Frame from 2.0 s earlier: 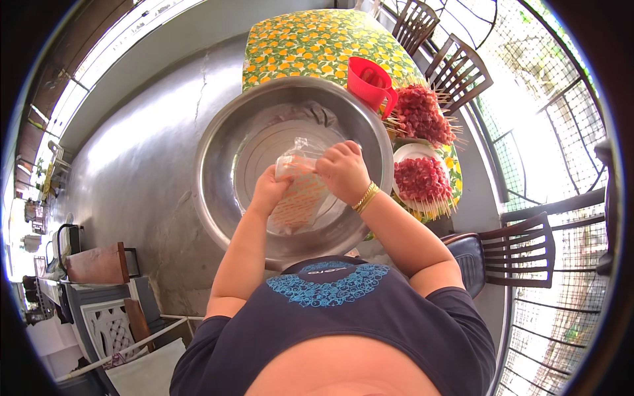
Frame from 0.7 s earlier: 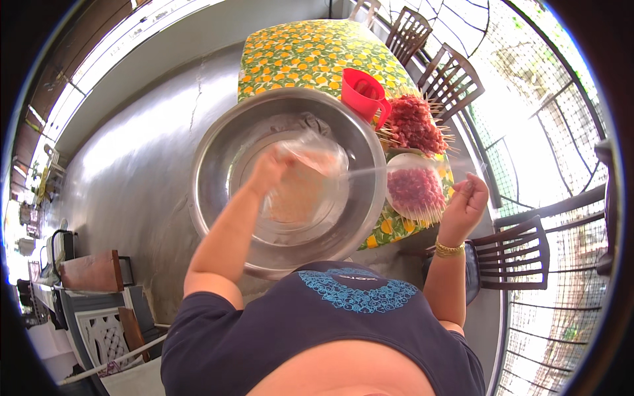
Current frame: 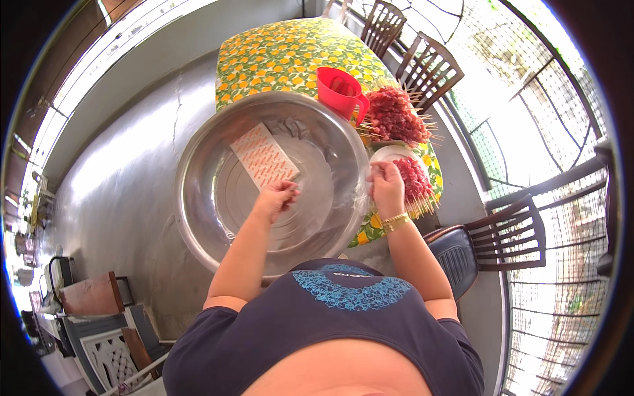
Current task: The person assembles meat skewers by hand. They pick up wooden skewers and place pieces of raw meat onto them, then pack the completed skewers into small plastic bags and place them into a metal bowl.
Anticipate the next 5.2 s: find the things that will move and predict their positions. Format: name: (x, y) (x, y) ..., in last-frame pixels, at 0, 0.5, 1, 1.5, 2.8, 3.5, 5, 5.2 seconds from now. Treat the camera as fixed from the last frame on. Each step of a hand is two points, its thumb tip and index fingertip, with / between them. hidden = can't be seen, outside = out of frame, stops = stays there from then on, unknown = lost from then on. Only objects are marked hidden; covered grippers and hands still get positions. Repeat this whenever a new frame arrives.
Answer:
small clear plastic bag: (355, 193) (264, 181) (288, 207) (286, 210) hidden hidden (289, 192) (333, 168)
large metal bowl: (272, 185) (272, 185) (272, 185) (271, 186) (279, 195) (280, 192) (292, 188) (292, 188)
red plastic pitcher: (340, 93) (340, 93) (340, 93) (340, 93) (323, 66) stops
left hand: (295, 188)/(294, 187) (272, 191)/(270, 185) (284, 211)/(282, 203) (289, 223)/(289, 221) (355, 229)/(352, 229) (347, 237)/(346, 235) (314, 199)/(311, 189) (315, 197)/(311, 192)
right hand: (375, 166)/(373, 165) (277, 211)/(282, 206) (293, 201)/(299, 202) (352, 184)/(371, 160) (322, 68)/(326, 67) (353, 165)/(359, 157) (339, 197)/(336, 193) (339, 175)/(337, 171)

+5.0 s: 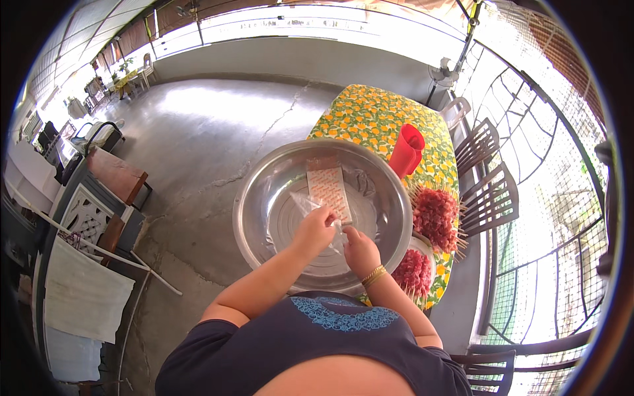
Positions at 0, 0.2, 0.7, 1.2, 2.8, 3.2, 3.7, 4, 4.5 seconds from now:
small clear plastic bag: (317, 210) (359, 215) (370, 217) (375, 235) (353, 211) (354, 227) (343, 238) (350, 248) (354, 240)
left hand: (331, 227)/(333, 219) (332, 228)/(332, 222) (343, 226)/(336, 224) (358, 239)/(356, 235) (336, 227)/(350, 212) (343, 260)/(361, 248) (326, 238)/(344, 227) (331, 244)/(350, 236) (341, 236)/(356, 229)
right hand: (348, 239)/(348, 235) (359, 222)/(359, 218) (375, 228)/(371, 228) (394, 218)/(385, 220) (354, 246)/(349, 237) (337, 241)/(333, 224) (368, 264)/(364, 248) (408, 296)/(413, 298) (414, 290)/(413, 291)

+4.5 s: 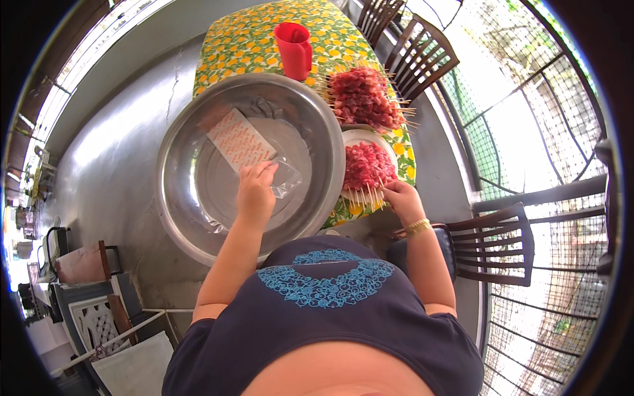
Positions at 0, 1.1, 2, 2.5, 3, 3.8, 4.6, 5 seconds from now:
small clear plastic bag: (281, 178) (263, 174) (261, 171) (261, 176) (261, 171) (273, 174) (257, 168) (258, 173)
raw meat skewer: (377, 168) (271, 165) (271, 167) (272, 169) (271, 165) (266, 159) hidden hidden
bunch of raw meat skewers: hidden hidden hidden hidden (362, 89) (294, 174) (259, 163) (255, 170)
left hand: (266, 183)/(276, 166) (272, 196)/(275, 189) (270, 198)/(273, 194) (270, 201)/(273, 195) (270, 190)/(273, 181) (265, 173)/(271, 159) (266, 185)/(270, 176) (268, 194)/(268, 185)
right hand: (380, 190)/(379, 190) (298, 170)/(297, 168) (385, 85)/(382, 81) (381, 80)/(391, 81) (385, 91)/(392, 92) (333, 190)/(327, 193) (286, 179)/(285, 181) (297, 160)/(298, 159)

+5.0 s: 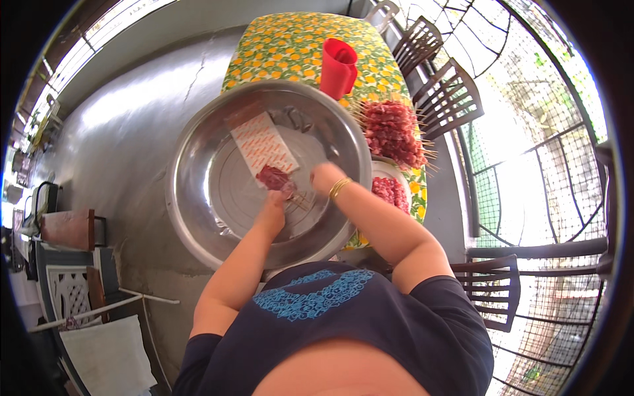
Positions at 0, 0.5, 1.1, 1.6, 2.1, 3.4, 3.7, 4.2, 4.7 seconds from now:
small clear plastic bag: (276, 183) (273, 187) (273, 186) (273, 186) (271, 185) (265, 198) stops
bunch of raw meat skewers: hidden hidden (390, 116) (397, 108) (308, 203) (263, 198) stops
bunch of raw meat skewers: hidden hidden hidden hidden hidden hidden (391, 125) (389, 126) (343, 160)
left hand: (282, 206)/(284, 198) (278, 217)/(276, 215) (276, 219)/(270, 218) (278, 212)/(274, 212) (274, 206)/(274, 205) (277, 215)/(273, 216) stops
right hand: (317, 179)/(318, 178) (423, 123)/(417, 111) (418, 121)/(418, 121) (419, 119)/(419, 121) (346, 207)/(345, 210) (407, 119)/(410, 119) (419, 128)/(416, 129) (416, 123)/(416, 125) (383, 179)/(378, 182)

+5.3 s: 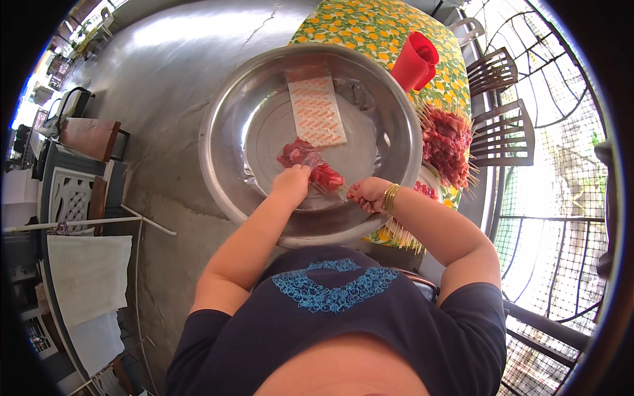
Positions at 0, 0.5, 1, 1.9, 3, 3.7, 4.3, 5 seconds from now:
bunch of raw meat skewers: (323, 175) (297, 167) (294, 167) (295, 167) (295, 167) hidden hidden hidden
raw meat skewer: hidden hidden hidden (443, 146) (444, 151) (391, 145) (321, 175) (303, 160)
left hand: (303, 178)/(305, 176) (309, 188)/(312, 184) (308, 186)/(305, 183) (304, 188)/(298, 186) (307, 184)/(302, 182) (307, 181)/(303, 181) (305, 181)/(304, 180) (316, 189)/(313, 185)
right hand: (349, 195)/(346, 197) (321, 193)/(323, 192) (436, 151)/(435, 150) (470, 156)/(467, 154) (471, 167)/(467, 164) (432, 174)/(430, 172) (354, 187)/(353, 185) (334, 172)/(335, 170)

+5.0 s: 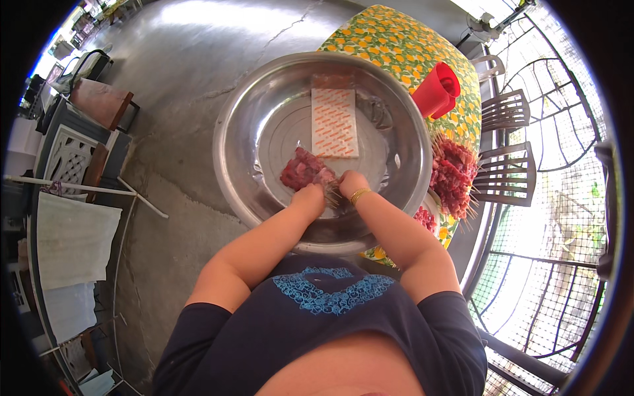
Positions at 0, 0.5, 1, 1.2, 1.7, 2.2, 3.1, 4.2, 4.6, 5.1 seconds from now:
small clear plastic bag: (306, 172) (302, 171) (292, 184) (294, 187) (303, 194) (321, 216) (322, 222) (335, 219) (333, 212) (325, 226)
left hand: (320, 197)/(318, 192) (309, 189)/(305, 185) (291, 175)/(286, 171) (292, 174)/(287, 170) (283, 183)/(281, 181) (317, 205)/(323, 203) (308, 214)/(304, 212) (313, 206)/(314, 199) (314, 188)/(311, 187) (305, 206)/(308, 201)
right hand: (340, 183)/(341, 182) (340, 173)/(338, 168) (305, 198)/(312, 194) (301, 201)/(307, 202) (325, 197)/(329, 195) (344, 216)/(344, 216) (340, 210)/(339, 213) (360, 219)/(359, 206) (360, 214)/(365, 209) (359, 232)/(349, 224)

